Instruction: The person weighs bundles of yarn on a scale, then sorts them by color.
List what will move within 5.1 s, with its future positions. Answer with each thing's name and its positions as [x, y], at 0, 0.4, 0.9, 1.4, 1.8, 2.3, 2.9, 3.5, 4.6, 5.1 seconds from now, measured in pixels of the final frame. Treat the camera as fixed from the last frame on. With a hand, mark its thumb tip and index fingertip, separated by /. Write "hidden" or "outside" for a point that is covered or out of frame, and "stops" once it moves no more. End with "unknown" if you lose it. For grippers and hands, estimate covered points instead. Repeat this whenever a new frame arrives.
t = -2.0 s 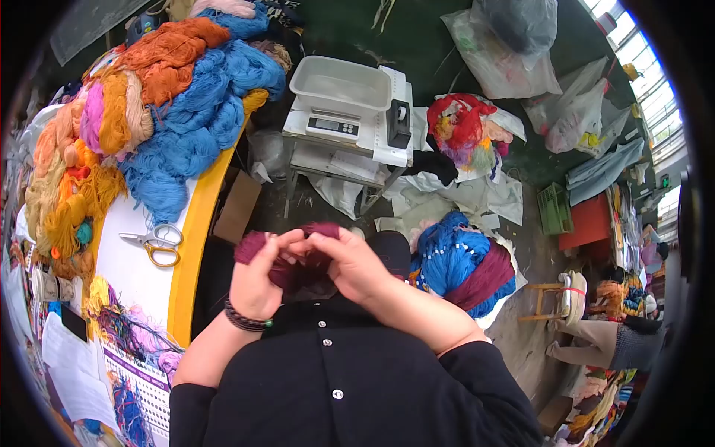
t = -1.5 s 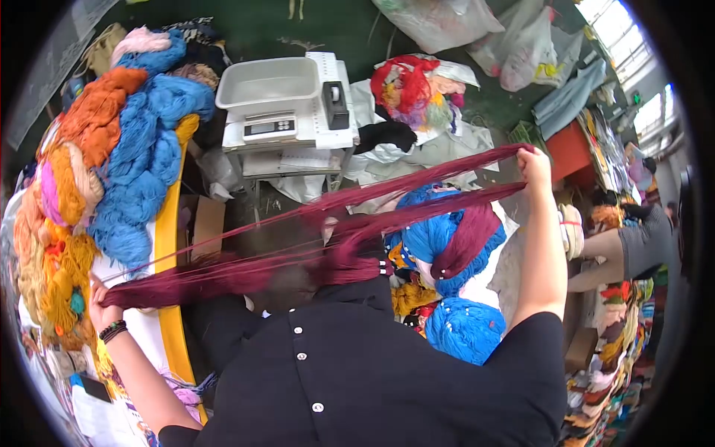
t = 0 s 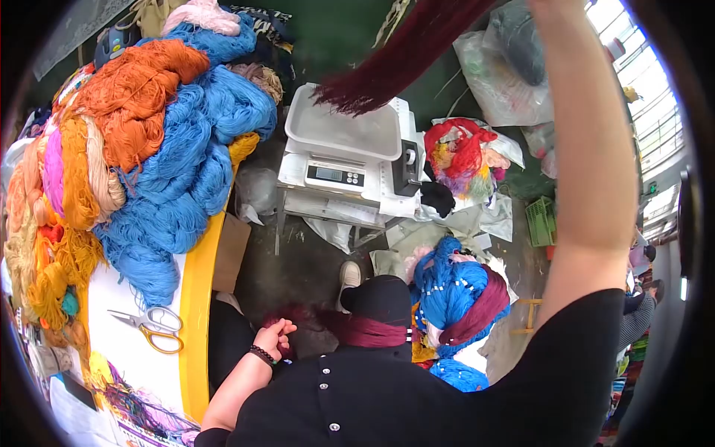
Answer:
maroon yarn bundle: [284, 326] [278, 315] [283, 313] [291, 313] [293, 313] [291, 311] [288, 311] [281, 313] [276, 350] [302, 416]
maroon yarn skein: [402, 56] [339, 118] [340, 130] [340, 130] [340, 130] [340, 130] [340, 130] [340, 130] [341, 290] [314, 355]
small white number sticker: hidden hidden hidden hidden hidden hidden hidden [398, 194] [316, 374] [360, 366]
left hand: [282, 319]/[288, 323] [281, 318]/[287, 321] [280, 318]/[284, 321] [283, 318]/[287, 321] [284, 318]/[287, 321] [283, 318]/[287, 321] [283, 318]/[286, 321] [281, 319]/[285, 321] [317, 352]/[334, 333] [353, 413]/[352, 400]

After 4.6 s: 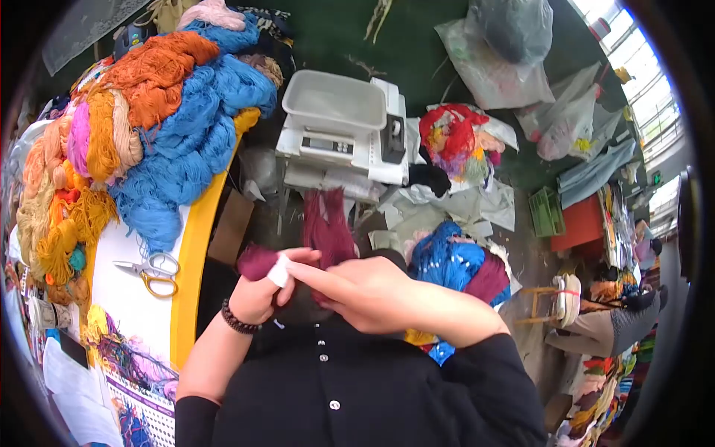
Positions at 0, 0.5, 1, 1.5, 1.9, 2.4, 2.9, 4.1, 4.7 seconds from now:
maroon yarn bundle: [252, 264] [263, 319] [261, 316] [261, 317] [251, 340] [276, 312] [272, 305] [247, 294] [256, 290]
maroon yarn skein: [324, 232] [296, 295] [280, 295] [288, 313] [261, 314] [288, 296] [285, 293] [370, 300] hidden
small white number sticker: [279, 269] [320, 264] [313, 299] [318, 359] [312, 318] [323, 316] [322, 306] [401, 303] hidden
left hand: [288, 265]/[309, 256] [314, 322]/[317, 313] [306, 318]/[310, 307] [302, 328]/[303, 337] [304, 325]/[308, 323] [312, 316]/[314, 323] [310, 311]/[313, 314] [252, 287]/[260, 280] [253, 309]/[293, 267]
right hand: [336, 307]/[299, 266] [340, 309]/[328, 281] [324, 315]/[321, 296] [336, 335]/[322, 328] [318, 326]/[313, 309] [328, 317]/[328, 315] [325, 308]/[326, 302] [490, 282]/[492, 282] [286, 319]/[277, 303]

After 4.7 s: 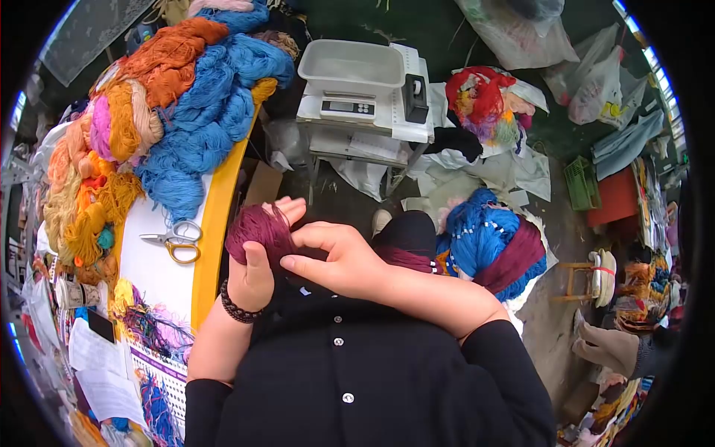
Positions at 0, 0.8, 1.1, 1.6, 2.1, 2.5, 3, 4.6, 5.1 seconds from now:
maroon yarn bundle: [257, 232] [271, 240] [282, 232] [279, 232] [269, 245] [269, 227] [233, 222] [282, 250] [265, 225]
maroon yarn skein: hidden hidden hidden hidden hidden [476, 190] [521, 240] outside [338, 65]
left hand: [245, 245]/[299, 211] [275, 228]/[299, 216] [269, 222]/[294, 217] [290, 230]/[302, 223] [204, 218]/[218, 240] [124, 205]/[123, 208] [122, 187]/[125, 185] [273, 236]/[279, 244] [264, 220]/[277, 214]
right hand: [290, 265]/[282, 249] [295, 255]/[281, 246] [307, 235]/[297, 230] [313, 235]/[303, 231] [345, 234]/[324, 220] [567, 172]/[563, 185] [625, 231]/[619, 234] unknown

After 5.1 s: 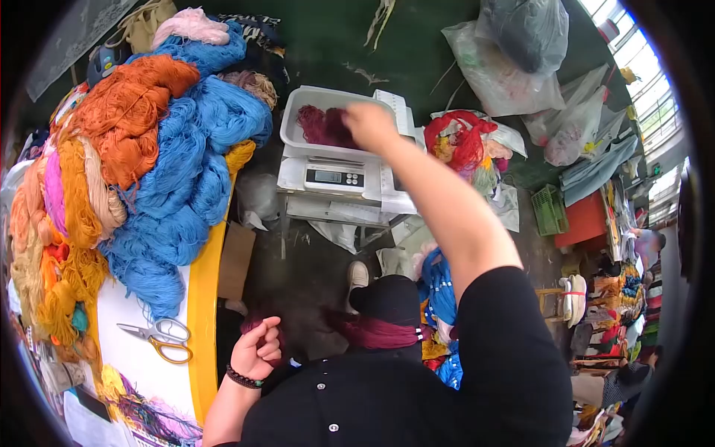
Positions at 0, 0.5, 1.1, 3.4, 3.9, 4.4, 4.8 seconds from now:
maroon yarn bundle: [264, 332] [274, 326] [288, 350] hidden hidden [297, 328] [295, 325]
left hand: [261, 326]/[274, 319] [293, 330]/[292, 301] [307, 352]/[314, 331] unknown
right hand: [345, 118]/[350, 118] [303, 326]/[303, 326] [320, 347]/[315, 350] unknown

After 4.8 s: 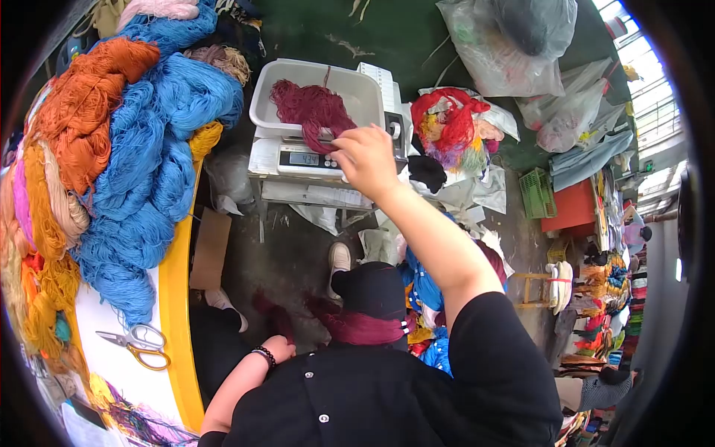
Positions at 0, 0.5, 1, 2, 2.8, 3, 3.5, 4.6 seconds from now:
maroon yarn bundle: [275, 317] [279, 318] [278, 317] [260, 324] [288, 429] outside [290, 446] [300, 440]
maroon yarn skein: [313, 111] [313, 111] [313, 111] [439, 46] [293, 396] [332, 411] [294, 401] [302, 399]
small white number sticker: hidden hidden hidden hidden [300, 446] [327, 438] [341, 428] [346, 437]
left hand: [294, 349]/[292, 353] [294, 345]/[293, 352] [293, 344]/[292, 351] [267, 326]/[271, 333] [332, 429]/[341, 414] outside/[352, 441] [332, 440]/[340, 431] [332, 434]/[342, 437]
right hand: [339, 153]/[339, 143] [371, 175]/[372, 171] [374, 175]/[376, 176] unknown

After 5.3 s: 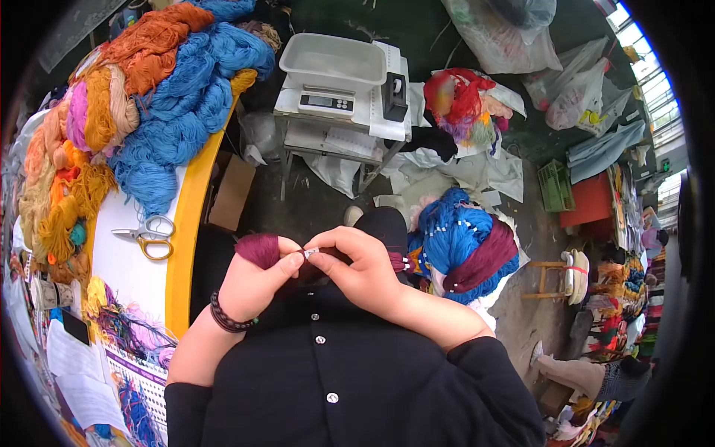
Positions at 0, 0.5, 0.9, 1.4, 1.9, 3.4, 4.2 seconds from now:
maroon yarn bundle: [255, 249] [255, 257] [242, 230] [245, 241] [270, 253] [268, 255] [190, 302]
maroon yarn skein: [273, 253] [275, 258] [365, 237] [367, 260] hidden hidden hidden
bunch of labeled maroon skeins: [398, 261] [398, 261] [398, 261] [398, 261] [461, 303] [507, 365] hidden
small white number sticker: [311, 253] [312, 258] [308, 239] [405, 263] hidden hidden hidden
left hand: [301, 261]/[300, 262] [301, 262]/[299, 258] [275, 245]/[275, 242] [265, 254]/[270, 241] [247, 226]/[254, 223] [285, 263]/[300, 249] [212, 299]/[206, 264]
right hand: [314, 257]/[314, 250] [316, 252]/[310, 256] [456, 194]/[445, 188] [451, 262]/[458, 250] [465, 319]/[469, 306] [374, 280]/[371, 274] [205, 288]/[209, 294]

